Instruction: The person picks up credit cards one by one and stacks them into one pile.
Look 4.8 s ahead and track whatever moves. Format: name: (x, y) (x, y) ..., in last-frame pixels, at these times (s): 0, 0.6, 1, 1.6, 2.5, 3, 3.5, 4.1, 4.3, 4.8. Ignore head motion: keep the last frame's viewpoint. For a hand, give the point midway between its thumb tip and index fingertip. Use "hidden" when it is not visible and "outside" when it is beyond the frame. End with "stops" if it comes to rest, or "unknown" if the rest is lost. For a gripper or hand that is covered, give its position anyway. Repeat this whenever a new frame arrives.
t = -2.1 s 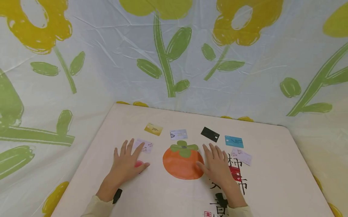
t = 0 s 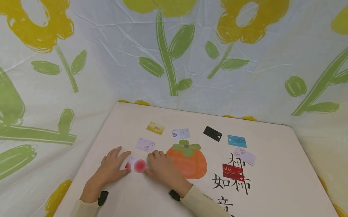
white card with pink-red circles: (136, 165) (136, 165) (137, 165) (137, 165) (138, 163) (142, 159) (155, 154) (170, 152) (174, 153) (185, 152)
left hand: (135, 161) (136, 163) (136, 163) (136, 163) (135, 162) (140, 158) (153, 154) (168, 152) (172, 152) (183, 151)
right hand: (154, 165) (152, 168) (152, 168) (152, 168) (151, 164) (155, 158) (168, 153) (183, 151) (188, 151) (198, 151)

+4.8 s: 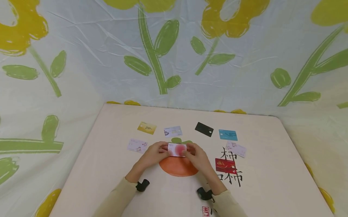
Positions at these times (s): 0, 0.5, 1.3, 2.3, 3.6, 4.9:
left hand: (176, 149) (180, 149) (179, 149) (168, 146) (136, 143) (136, 144)
right hand: (190, 148) (193, 149) (193, 149) (188, 146) (153, 144) (152, 147)

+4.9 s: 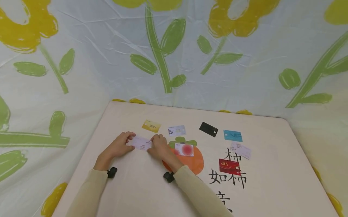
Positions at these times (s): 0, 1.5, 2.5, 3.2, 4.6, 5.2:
lilac floral card: (141, 143) (143, 143) (162, 142) (179, 144) (185, 149) (185, 149)
left hand: (141, 142) (140, 140) (160, 141) (177, 144) (184, 149) (183, 149)
right hand: (156, 146) (155, 143) (177, 140) (193, 143) (199, 146) (199, 146)

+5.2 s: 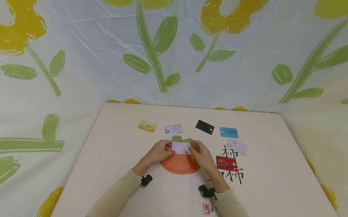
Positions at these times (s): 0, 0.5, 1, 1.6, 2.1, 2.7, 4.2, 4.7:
left hand: (180, 148) (180, 148) (179, 147) (160, 134) (146, 125) stops
right hand: (195, 144) (196, 145) (195, 142) (183, 133) (169, 126) (161, 124) stops

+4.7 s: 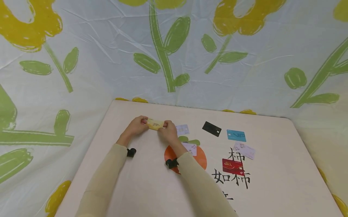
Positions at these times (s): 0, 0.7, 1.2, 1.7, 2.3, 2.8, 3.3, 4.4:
gold card: (156, 125) (162, 127) (168, 131) (175, 135) (183, 142) (187, 145) (188, 148) (187, 149)
left hand: (153, 123) (159, 125) (164, 130) (172, 135) (181, 141) (185, 145) (186, 149) (187, 149)
right hand: (168, 126) (175, 126) (181, 130) (189, 134) (198, 141) (201, 144) (202, 147) (201, 148)

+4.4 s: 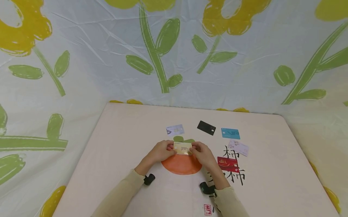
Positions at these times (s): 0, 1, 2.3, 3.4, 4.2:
left hand: (182, 149) (180, 147) (174, 130) stops
right hand: (196, 147) (197, 146) (188, 128) stops

